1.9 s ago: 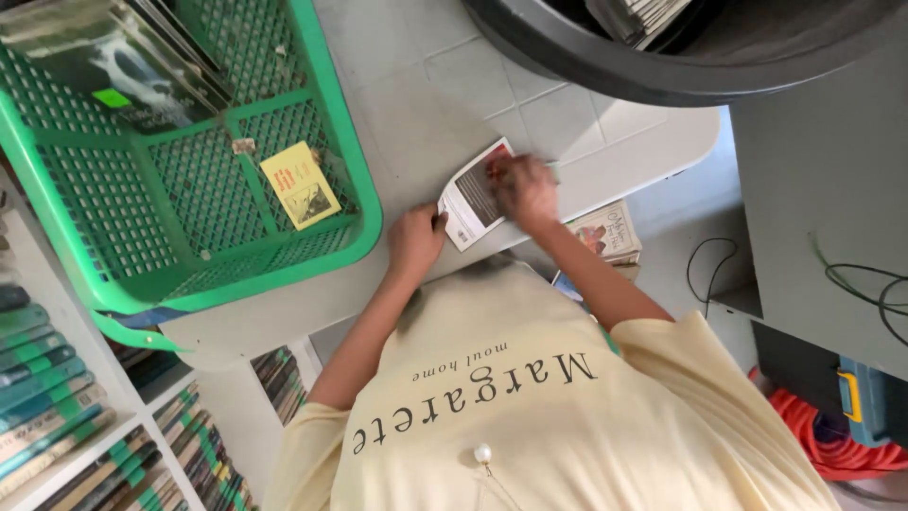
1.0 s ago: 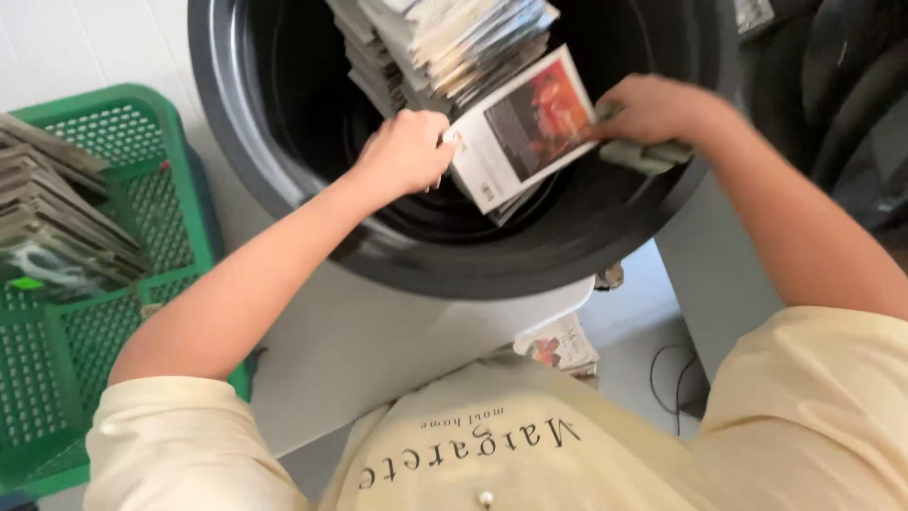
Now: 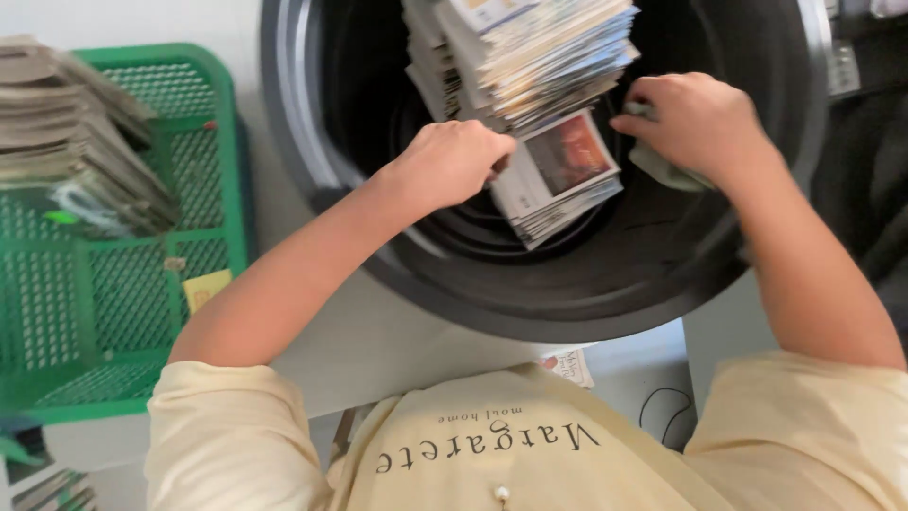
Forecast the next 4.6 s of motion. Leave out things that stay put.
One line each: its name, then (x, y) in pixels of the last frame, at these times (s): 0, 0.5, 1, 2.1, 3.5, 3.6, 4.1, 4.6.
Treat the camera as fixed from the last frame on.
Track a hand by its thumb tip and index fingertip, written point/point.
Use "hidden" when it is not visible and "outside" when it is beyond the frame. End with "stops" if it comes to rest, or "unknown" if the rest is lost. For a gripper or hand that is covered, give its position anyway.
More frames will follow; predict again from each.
grey-green cleaning cloth: (661, 162) (210, 292) (169, 191) (382, 325) (469, 297) (399, 297) (378, 299) (457, 317)
booklet with waterfall front and red-and-white back: (94, 207) (94, 207) (78, 219) (404, 303) (404, 301) (392, 303) (397, 312) (370, 330)
left hand: (477, 173)/(482, 171) (184, 286)/(174, 261) (168, 281)/(163, 273) (365, 330)/(345, 299) (366, 293)/(361, 293) (359, 320)/(355, 318) (359, 329)/(357, 328) (358, 376)/(361, 376)
right hand: (622, 127)/(641, 112) (185, 268)/(149, 234) (146, 203)/(76, 171) (386, 318)/(387, 295) (457, 275)/(465, 263) (391, 294)/(394, 273) (377, 294)/(375, 276) (446, 298)/(450, 290)

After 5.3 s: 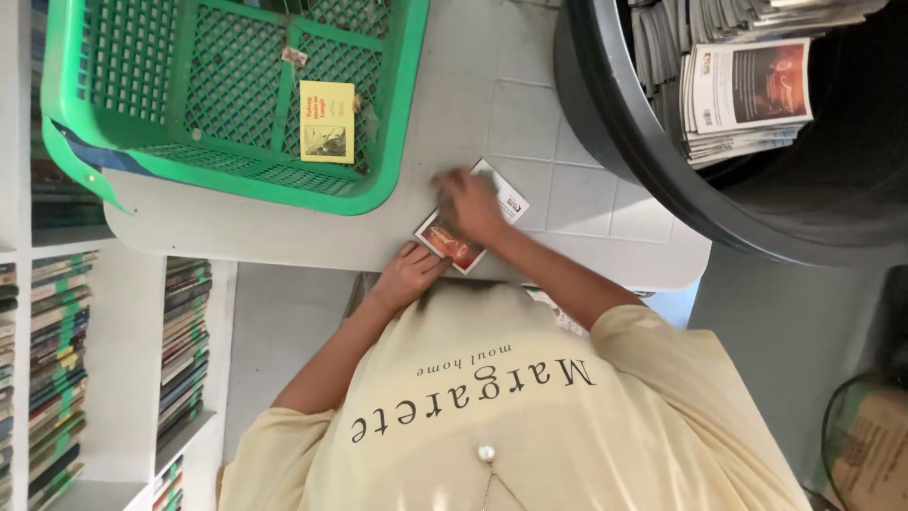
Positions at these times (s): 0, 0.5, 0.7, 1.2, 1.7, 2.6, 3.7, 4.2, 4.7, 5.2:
grey-green cleaning cloth: (451, 206) (552, 208) (577, 228) (445, 185) (497, 197) outside (880, 172) outside outside (547, 209)
booklet with waterfall front and red-and-white back: (472, 216) (483, 219) (476, 225) (484, 199) (476, 210) (834, 44) (766, 79) stops
booklet with waterfall front and red-and-white back: outside outside outside outside outside outside outside outside outside (502, 131)
left hand: (451, 262)/(451, 258) (479, 220)/(516, 164) (492, 204)/(514, 165) (436, 225)/(425, 219) (437, 227)/(428, 228) (764, 44)/(756, 33) (626, 137)/(652, 123) (287, 148)/(287, 133) (233, 90)/(193, 44) (420, 166)/(414, 165)
right hand: (445, 197)/(444, 177) (556, 176)/(581, 158) (583, 198)/(608, 184) (440, 183)/(439, 160) (492, 198)/(493, 172) outside (875, 128)/(855, 81) outside outside (552, 168)/(569, 176)

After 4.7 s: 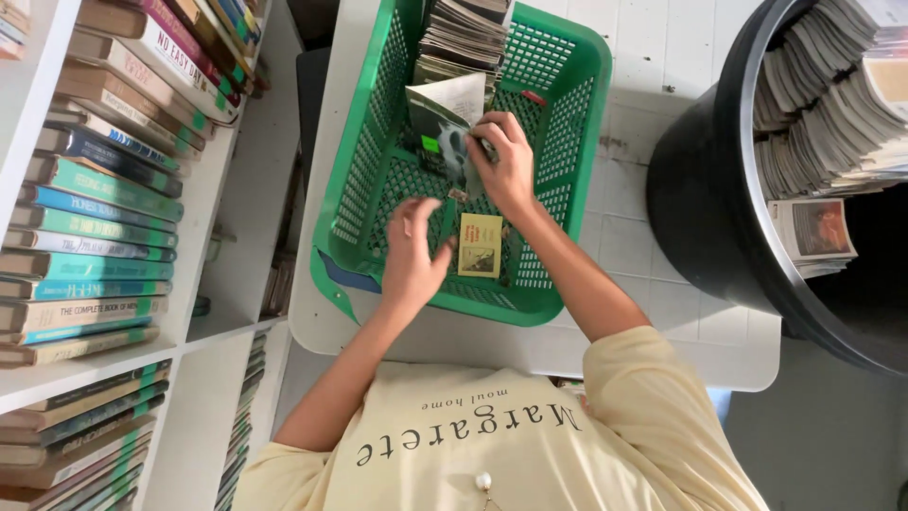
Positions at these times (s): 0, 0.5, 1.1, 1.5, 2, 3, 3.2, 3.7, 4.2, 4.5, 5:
grey-green cleaning cloth: (485, 150) (720, 350) (592, 323) (568, 323) (695, 353) (590, 300) (625, 306) (593, 329) (569, 312) (643, 267) (680, 350)
booklet with waterfall front and red-and-white back: (447, 128) (676, 285) (620, 318) (607, 316) (605, 333) (595, 313) (596, 310) (602, 304) (591, 310) (597, 321) (573, 323)
left hand: (450, 236)/(434, 204) (616, 310)/(610, 309) (579, 338)/(579, 287) (583, 344)/(577, 298) (610, 311)/(647, 294) (556, 320)/(548, 317) (576, 319)/(570, 316) (584, 355)/(586, 351) (574, 357)/(575, 353) (583, 348)/(594, 335) (596, 297)/(607, 278)
right hand: (465, 138)/(472, 137) (726, 320)/(735, 325) (583, 319)/(598, 305) (577, 306)/(585, 288) (704, 327)/(708, 334) (585, 293)/(588, 287) (605, 305)/(613, 295) (586, 327)/(595, 315) (553, 308)/(556, 295) (641, 243)/(646, 242) (692, 320)/(693, 323)

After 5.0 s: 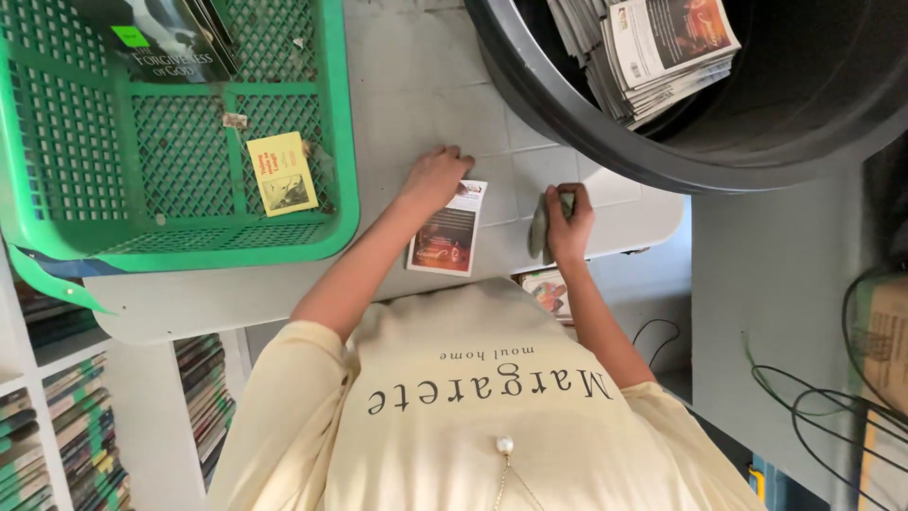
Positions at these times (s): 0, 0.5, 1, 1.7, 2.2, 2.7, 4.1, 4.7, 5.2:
grey-green cleaning cloth: (546, 224) (463, 144) (519, 195) (782, 126) (692, 95) (703, 97) (163, 16) (218, 40) (159, 87)
booklet with waterfall front and red-and-white back: (447, 226) (440, 200) (438, 205) outside (613, 56) (619, 56) (694, 19) stops
booklet with waterfall front and red-and-white back: (163, 38) (163, 38) (163, 38) (163, 38) (163, 38) (163, 38) (163, 38) (108, 31) (94, 51)
left hand: (460, 190)/(467, 166) (400, 231)/(393, 226) (394, 232)/(394, 222) (603, 19)/(593, 24) (585, 48)/(566, 57) (570, 41)/(557, 39) (179, 159)/(173, 136) (186, 146)/(177, 133) (122, 99)/(35, 66)
right hand: (551, 186)/(554, 189) (454, 136)/(460, 124) (503, 177)/(520, 158) (762, 51)/(773, 50) (656, 77)/(674, 76) (665, 70)/(693, 64) (184, 55)/outside (163, 39)/outside (113, 39)/(99, 8)

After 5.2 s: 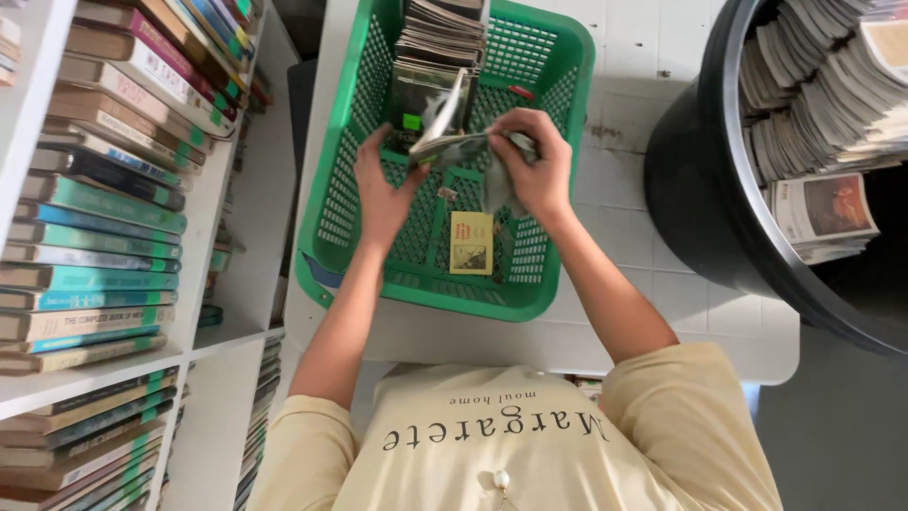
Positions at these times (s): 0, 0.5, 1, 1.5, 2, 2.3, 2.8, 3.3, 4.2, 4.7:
grey-green cleaning cloth: (505, 176) (711, 347) (581, 307) (587, 293) (633, 276) (684, 317) (708, 316) (646, 258) (657, 309) (564, 296)
booklet with waterfall front and red-and-white back: (451, 136) (666, 319) (610, 288) (602, 292) (599, 297) (601, 310) (620, 304) (595, 323) (589, 297) (586, 302)
left hand: (433, 167)/(391, 131) (629, 323)/(631, 318) (579, 316)/(566, 275) (573, 313)/(554, 279) (582, 309)/(580, 278) (616, 277)/(646, 266) (605, 280)/(589, 282) (558, 322)/(550, 323) (590, 350)/(592, 347) (570, 359)/(582, 348)
right hand: (489, 138)/(501, 120) (717, 313)/(730, 307) (584, 302)/(590, 289) (578, 285)/(572, 270) (626, 275)/(629, 253) (683, 298)/(702, 279) (708, 290)/(721, 279) (617, 257)/(627, 240) (646, 300)/(649, 287) (568, 288)/(560, 271)

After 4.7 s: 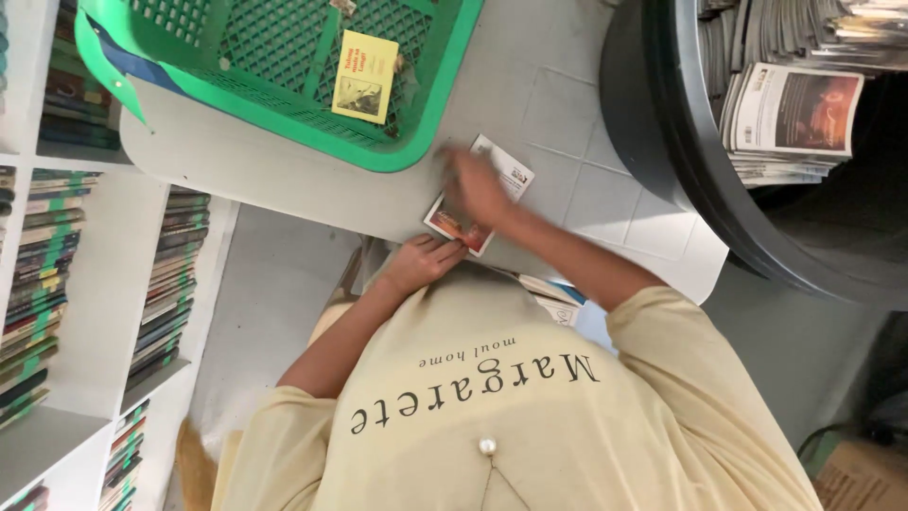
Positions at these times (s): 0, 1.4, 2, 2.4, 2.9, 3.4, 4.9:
grey-green cleaning cloth: (454, 182) (473, 206) (510, 141) (603, 248) outside (801, 191) outside
booklet with waterfall front and red-and-white back: (480, 194) (475, 181) (478, 206) (526, 191) (840, 135) (721, 160) (781, 93)
left hand: (450, 256)/(464, 246) (447, 220)/(429, 202) (426, 229)/(423, 219) (444, 224)/(458, 206) (831, 98)/(808, 116) (734, 137)/(717, 139) (378, 59)/(383, 34)
right hand: (461, 173)/(451, 148) (447, 211)/(447, 174) (511, 131)/(510, 101) (609, 208)/(619, 166) outside (784, 154)/(797, 159) outside

